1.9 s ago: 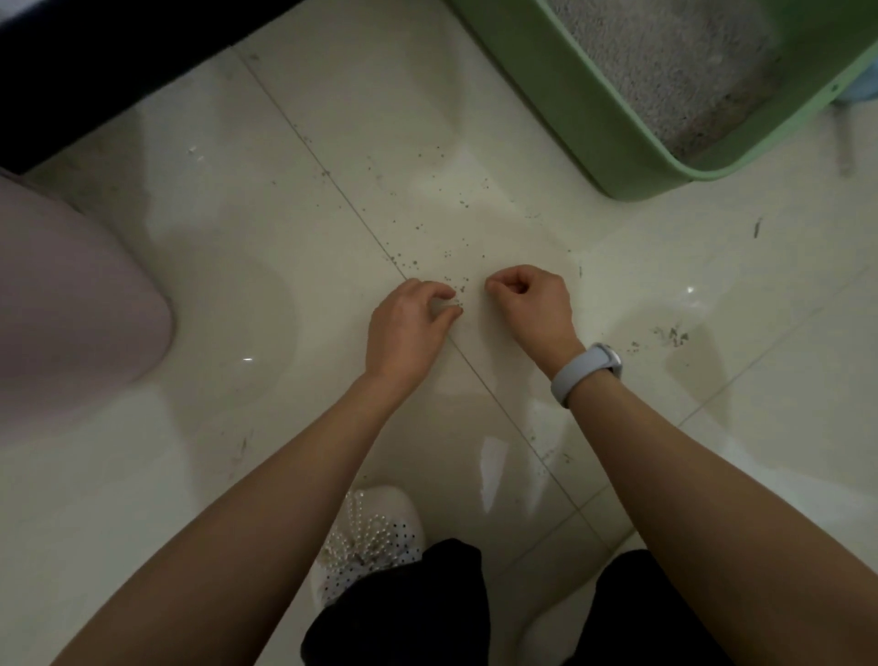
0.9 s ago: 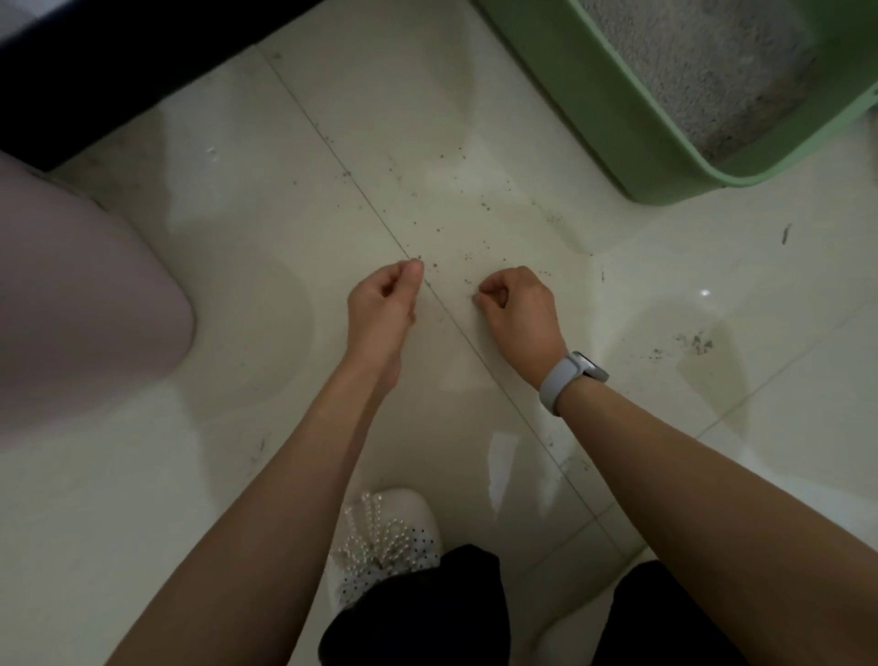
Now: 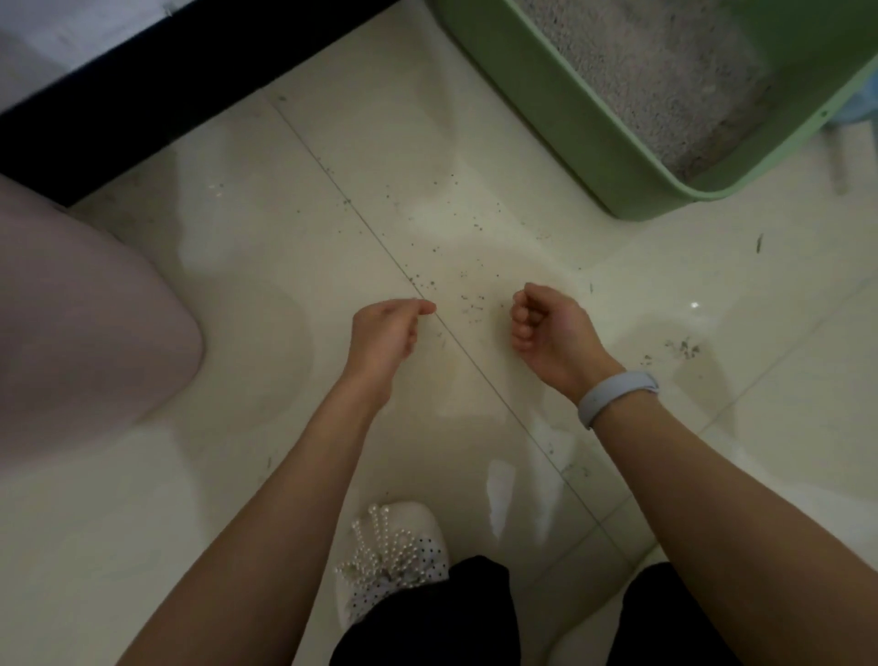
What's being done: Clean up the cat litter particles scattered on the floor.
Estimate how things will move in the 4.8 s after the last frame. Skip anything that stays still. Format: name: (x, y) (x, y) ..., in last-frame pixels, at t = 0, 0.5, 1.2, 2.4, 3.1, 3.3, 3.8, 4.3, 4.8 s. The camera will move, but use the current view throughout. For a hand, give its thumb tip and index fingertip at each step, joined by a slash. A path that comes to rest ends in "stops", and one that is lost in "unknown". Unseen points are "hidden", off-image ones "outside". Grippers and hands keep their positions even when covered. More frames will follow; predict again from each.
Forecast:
left hand: (414, 308)/(436, 312) (423, 310)/(428, 310) (474, 318)/(469, 309) (402, 278)/(412, 280) (418, 283)/(412, 278) (432, 281)/(422, 272) (431, 271)/(429, 274) (371, 264)/(372, 254) (413, 276)/(401, 264)
right hand: (519, 290)/(515, 301) (481, 314)/(481, 319) (569, 289)/(574, 298) (576, 289)/(574, 292) (518, 305)/(513, 312) (518, 302)/(514, 307) (487, 291)/(488, 295) (504, 264)/(511, 267) (484, 265)/(497, 277)

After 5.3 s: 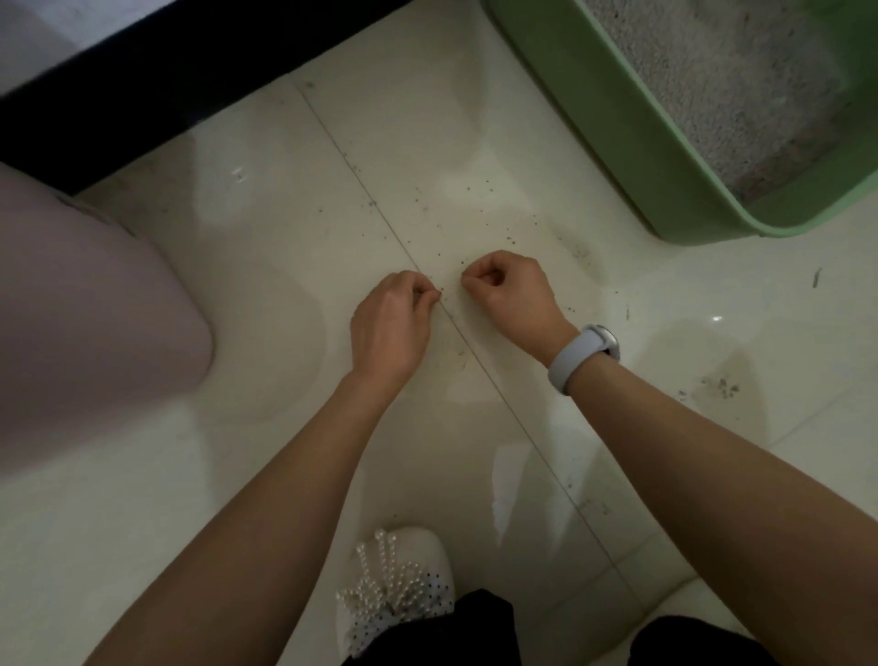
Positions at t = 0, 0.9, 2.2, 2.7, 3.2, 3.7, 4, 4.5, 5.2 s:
left hand: (430, 283)/(426, 286) (361, 304)/(370, 290) (418, 340)/(413, 338) (419, 340)/(419, 340) (379, 326)/(373, 320) (422, 340)/(413, 335) (418, 338)/(416, 340) outside/(305, 39) unknown
right hand: (466, 274)/(461, 274) (472, 243)/(489, 247) (471, 277)/(459, 287) (490, 319)/(479, 319) (466, 312)/(457, 311) (478, 298)/(474, 311) (476, 305)/(475, 306) (479, 131)/(443, 122) unknown

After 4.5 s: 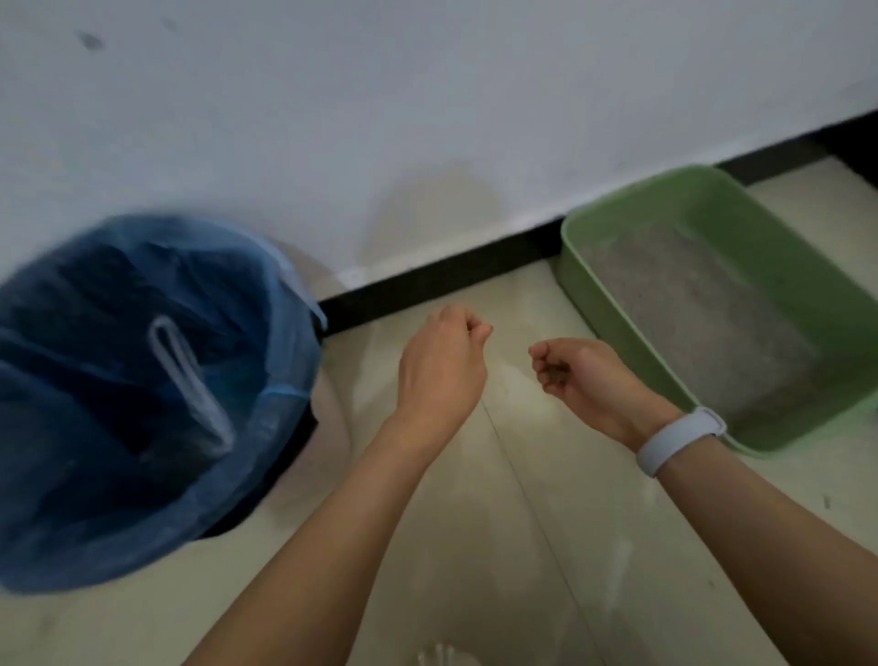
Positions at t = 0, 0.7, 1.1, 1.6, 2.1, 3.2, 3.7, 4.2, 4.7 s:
grey cat litter granules: (526, 419) (526, 419) (526, 419) (526, 419) (526, 419) (526, 419) (493, 404) (499, 402) (511, 411)
left hand: (484, 315)/(481, 328) (203, 307)/(176, 283) (544, 314)/(536, 282) (537, 427)/(536, 383) (479, 397)/(457, 358) (475, 352)/(457, 317) (475, 393)/(474, 365) (466, 391)/(443, 355) (478, 410)/(463, 374)
right hand: (547, 360)/(530, 358) (259, 173)/(246, 209) (573, 304)/(555, 306) (598, 448)/(608, 416) (541, 453)/(539, 410) (537, 395)/(555, 357) (538, 396)/(554, 357) (535, 397)/(551, 359) (530, 391)/(534, 353)

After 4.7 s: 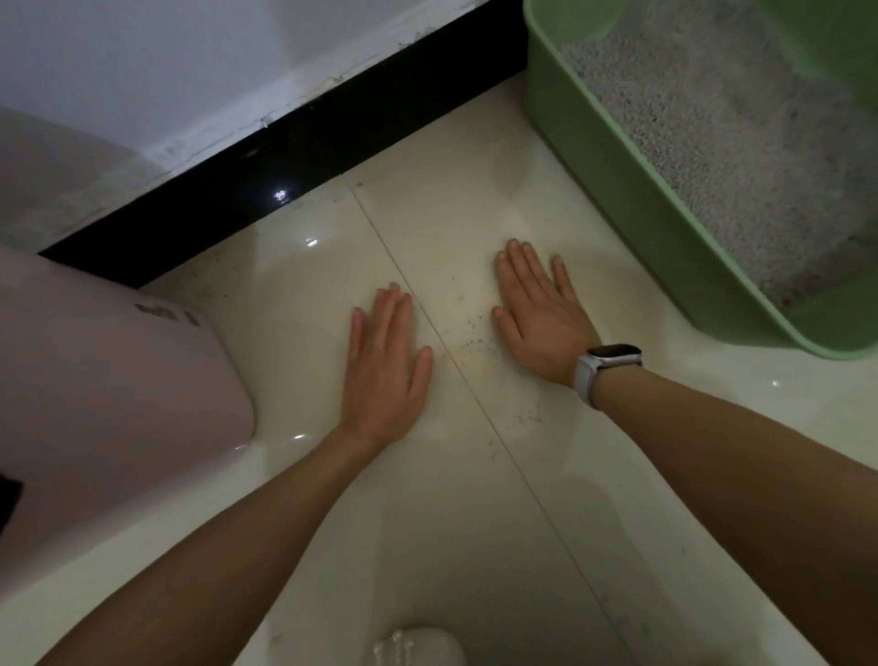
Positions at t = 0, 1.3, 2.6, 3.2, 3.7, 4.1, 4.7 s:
grey cat litter granules: (476, 334) (508, 383) (509, 394) (514, 394) (519, 394) stops
left hand: (426, 343)/(402, 292) (479, 350)/(455, 289) (448, 430)/(442, 391) (443, 425)/(442, 391) (462, 413)/(451, 384) (475, 404)/(459, 377) (456, 406)/(453, 395)
right hand: (498, 304)/(501, 245) (559, 421)/(545, 362) (535, 410)/(551, 414) (523, 416)/(525, 431) (535, 370)/(541, 399) (586, 388)/(580, 416) (555, 406)/(551, 417)

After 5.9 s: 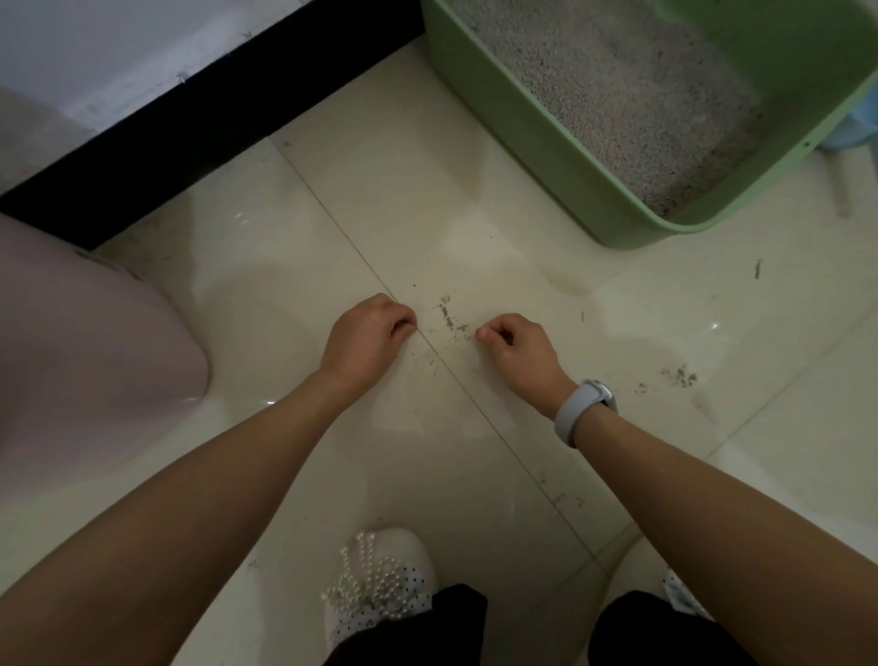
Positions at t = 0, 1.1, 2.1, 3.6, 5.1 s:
left hand: (408, 320)/(409, 320) (403, 315)/(404, 313) (404, 312)/(404, 311) (405, 313)/(403, 314) outside
right hand: (479, 325)/(479, 336) (478, 328)/(478, 337) (479, 324)/(479, 334) (470, 345)/(471, 346) outside

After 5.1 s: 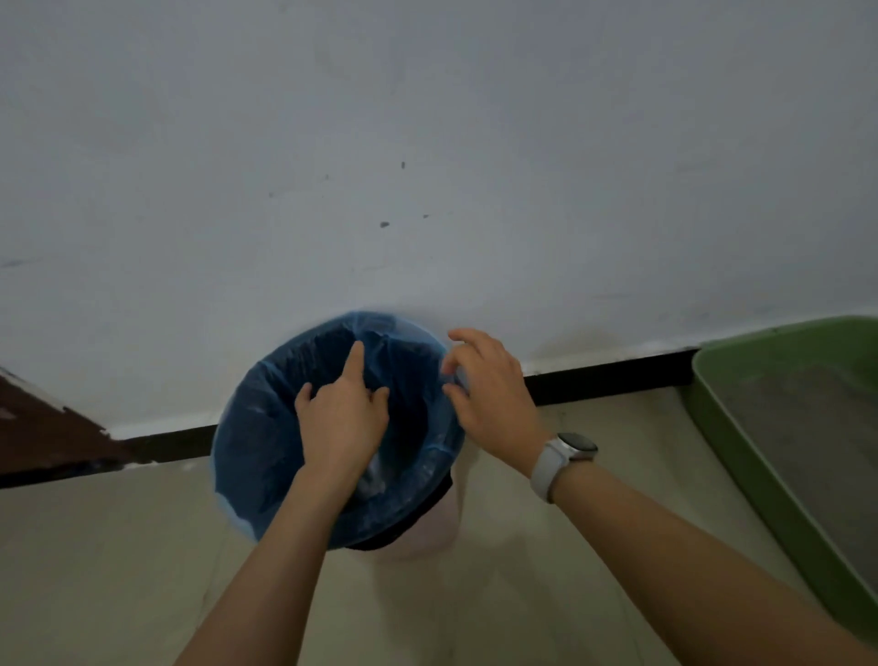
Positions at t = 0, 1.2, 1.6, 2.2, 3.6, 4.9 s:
grey cat litter granules: hidden hidden (653, 597) hidden (653, 626) hidden
left hand: (379, 379)/(356, 332) (589, 622)/(558, 552) (592, 620)/(559, 556) (592, 621)/(559, 553) (594, 627)/(574, 568) (596, 632)/(575, 609)
right hand: (445, 381)/(439, 370) (622, 573)/(618, 533) (685, 563)/(713, 537) (636, 636)/(630, 587) (662, 653)/(662, 618) (661, 624)/(663, 639)

